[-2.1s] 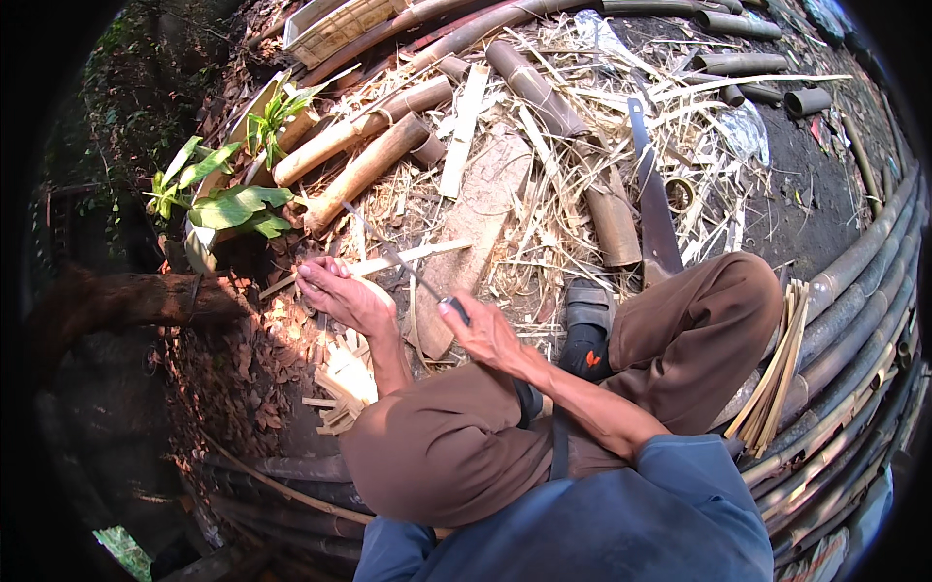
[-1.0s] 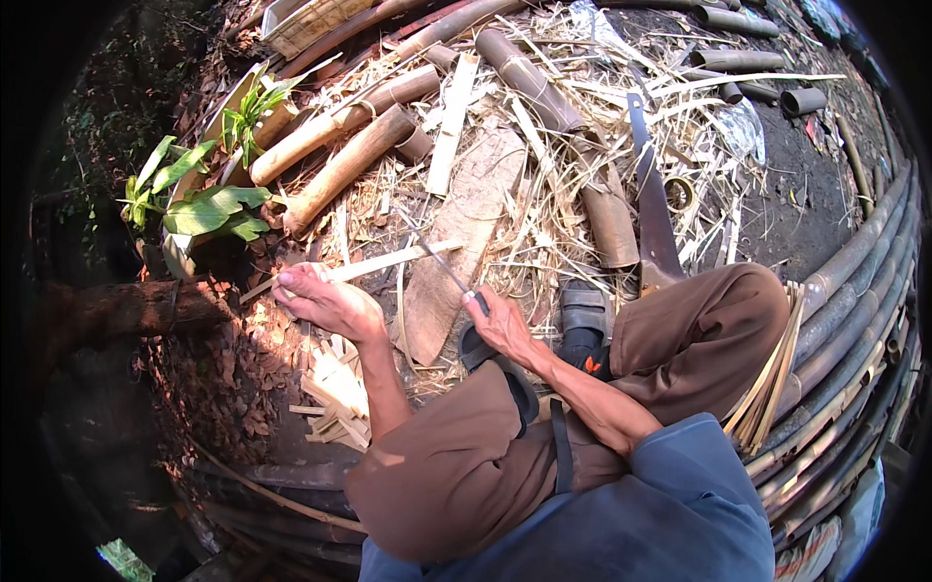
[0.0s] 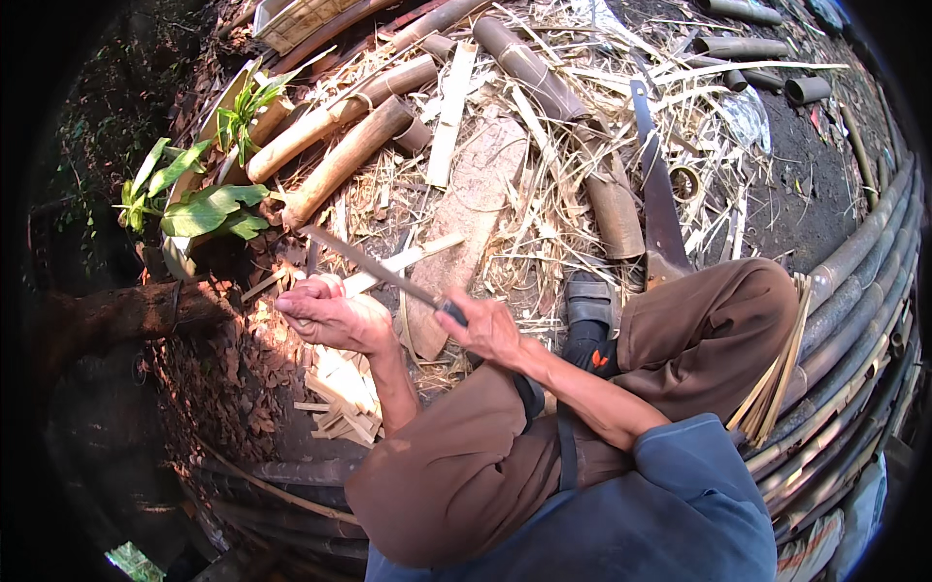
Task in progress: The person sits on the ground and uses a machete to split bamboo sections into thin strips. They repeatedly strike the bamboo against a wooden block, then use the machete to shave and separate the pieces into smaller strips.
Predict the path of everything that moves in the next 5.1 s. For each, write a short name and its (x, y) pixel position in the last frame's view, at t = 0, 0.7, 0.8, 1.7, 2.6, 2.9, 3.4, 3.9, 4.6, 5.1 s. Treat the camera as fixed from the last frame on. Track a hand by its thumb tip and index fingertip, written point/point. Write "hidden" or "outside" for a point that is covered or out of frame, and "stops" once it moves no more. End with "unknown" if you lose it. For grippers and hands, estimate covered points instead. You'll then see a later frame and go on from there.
machete with dark handle: (393, 278) (466, 252) (448, 273) (510, 193) (433, 285) (447, 262) (453, 270) (489, 240) (457, 272) (489, 260)
flat pale bamboo strip: (377, 274) (364, 275) (364, 279) (375, 280) (363, 286) (366, 282) (371, 270) (394, 277) (379, 311) (380, 284)
left hand: (277, 301)/(318, 302) (264, 304)/(309, 306) (267, 310)/(310, 309) (397, 291)/(384, 271) (291, 298)/(314, 294) (287, 304)/(302, 289) (294, 282)/(310, 276) (397, 263)/(408, 253) (280, 361)/(304, 343) (269, 311)/(312, 307)
right hand: (445, 307)/(459, 305) (488, 291)/(501, 291) (482, 307)/(496, 304) (518, 242)/(531, 247) (466, 317)/(473, 308) (483, 298)/(493, 305) (493, 288)/(505, 298) (514, 280)/(524, 290) (486, 306)/(502, 308) (507, 288)/(518, 302)

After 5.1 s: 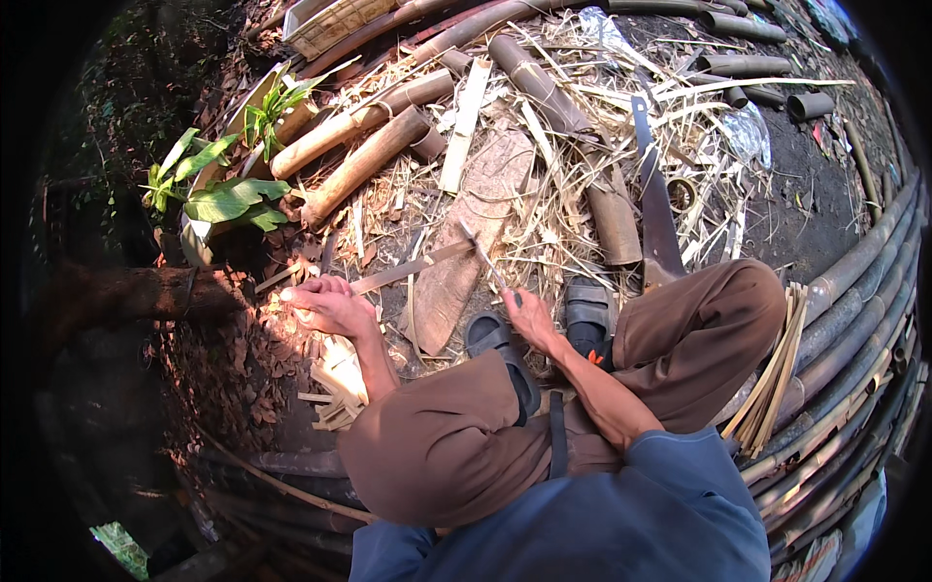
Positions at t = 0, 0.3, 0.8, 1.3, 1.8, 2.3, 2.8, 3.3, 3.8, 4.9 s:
machete with dark handle: (488, 263) (487, 265) (495, 259) (490, 245) (423, 214) (400, 236) (411, 237) (398, 238) (408, 244) (471, 162)
flat pale bamboo strip: (384, 276) (381, 276) (401, 300) (349, 248) (388, 242) (422, 249) (441, 249) (430, 246) (386, 239) (451, 180)
left hand: (282, 295)/(321, 295) (280, 287)/(320, 287) (387, 278)/(425, 273) (351, 240)/(344, 232) (372, 247)/(409, 246) (411, 250)/(438, 257) (431, 244)/(453, 254) (415, 245)/(440, 243) (369, 120)/(357, 77) (473, 137)/(453, 133)
right hand: (504, 289)/(515, 304) (503, 291)/(514, 301) (515, 287)/(524, 307) (510, 281)/(520, 298) (486, 286)/(474, 248) (472, 295)/(456, 269) (482, 305)/(468, 273) (466, 308)/(453, 273) (446, 290)/(435, 259) (502, 212)/(503, 196)

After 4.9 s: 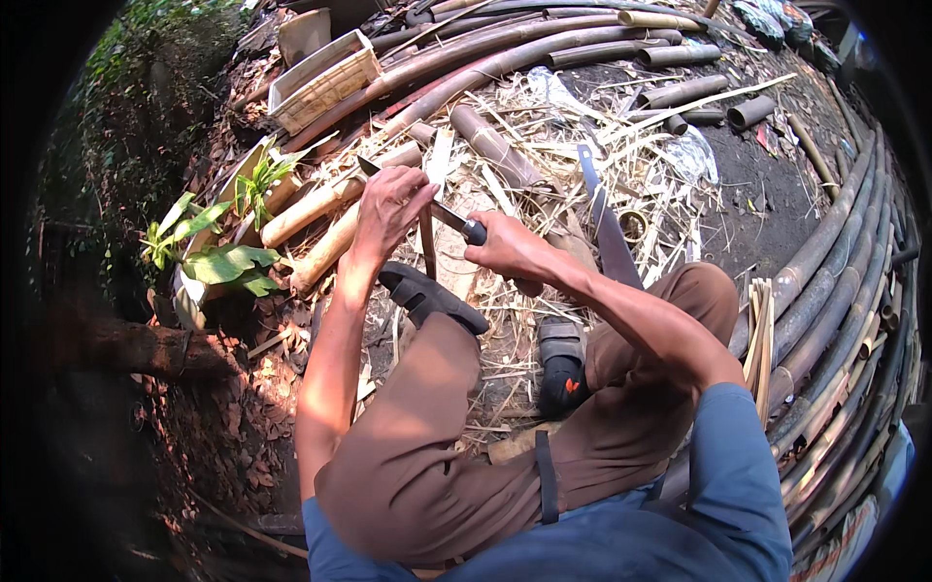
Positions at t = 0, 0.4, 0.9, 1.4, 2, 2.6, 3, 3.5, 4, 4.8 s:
machete with dark handle: (441, 212) (467, 181) (466, 201) (459, 227) (458, 225) (447, 229) (442, 210) (435, 220) (430, 208) (448, 247)
flat pale bamboo strip: (425, 227) (448, 198) (449, 197) (449, 204) (447, 199) (439, 201) (437, 189) (427, 194) (423, 195) (434, 197)
left hand: (441, 189)/(425, 188) (465, 158)/(455, 156) (462, 152)/(455, 151) (456, 162)/(451, 155) (454, 163)/(447, 158) (441, 169)/(433, 165) (435, 168)/(428, 166) (424, 174)/(417, 168) (417, 184)/(409, 180) (424, 174)/(416, 172)
right hand: (471, 252)/(471, 240) (489, 215)/(488, 200) (488, 231)/(488, 227) (475, 254)/(481, 253) (477, 253)/(477, 245) (469, 259)/(474, 259) (462, 245)/(469, 245) (462, 252)/(468, 251) (459, 254)/(464, 250) (471, 272)/(472, 266)

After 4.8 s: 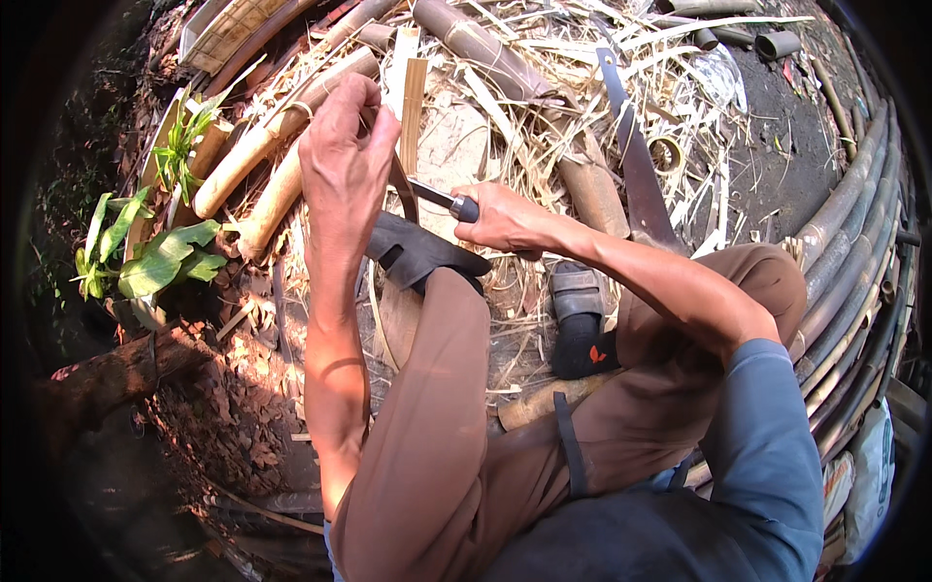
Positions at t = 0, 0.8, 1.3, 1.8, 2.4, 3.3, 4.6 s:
machete with dark handle: (430, 194) (407, 259) (425, 257) (440, 295) (469, 272) (429, 275) (434, 268)
flat pale bamboo strip: (409, 141) (383, 223) (394, 230) (343, 257) (224, 267) (332, 315) (366, 327)
thin brown bamboo skin strip: (398, 175) (368, 253) (379, 258) (330, 296) (250, 329) (325, 352) hidden
left hand: (389, 106)/(376, 104) (380, 166)/(373, 147) (399, 171)/(381, 174) (305, 210)/(297, 214) (143, 309)/(149, 290) (280, 348)/(303, 327) (327, 314)/(323, 284)
right hand: (466, 227)/(465, 215) (451, 304)/(443, 283) (464, 290)/(459, 269) (492, 324)/(486, 302) (510, 330)/(521, 317) (447, 311)/(464, 312) (443, 320)/(477, 320)

